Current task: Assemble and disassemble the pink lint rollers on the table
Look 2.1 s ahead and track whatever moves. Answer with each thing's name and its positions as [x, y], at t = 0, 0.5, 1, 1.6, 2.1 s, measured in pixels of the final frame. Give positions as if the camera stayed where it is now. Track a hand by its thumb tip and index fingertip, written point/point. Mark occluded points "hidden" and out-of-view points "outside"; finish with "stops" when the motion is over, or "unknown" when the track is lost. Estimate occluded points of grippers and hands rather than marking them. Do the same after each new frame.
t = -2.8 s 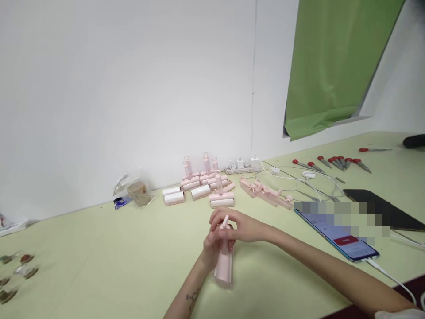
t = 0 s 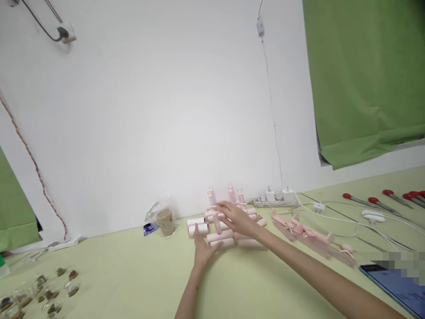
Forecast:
white lint roll: [198, 229] [199, 235] [183, 233] [282, 274] [288, 269]
translucent pink roller cover: [201, 234] [200, 240] [185, 238] [264, 257] [251, 273]
left hand: [213, 239]/[199, 223] [196, 239]/[193, 233] [187, 237]/[179, 237] [271, 282]/[267, 262] [234, 263]/[228, 258]

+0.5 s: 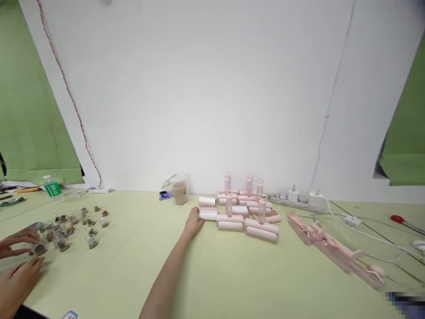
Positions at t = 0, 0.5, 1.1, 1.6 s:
white lint roll: [208, 213] [195, 207] [291, 269] [299, 267]
translucent pink roller cover: [208, 218] [196, 213] [273, 249] [255, 259]
left hand: [204, 216]/[202, 210] [198, 212]/[190, 210] [276, 272]/[275, 254] [239, 246]/[234, 240]

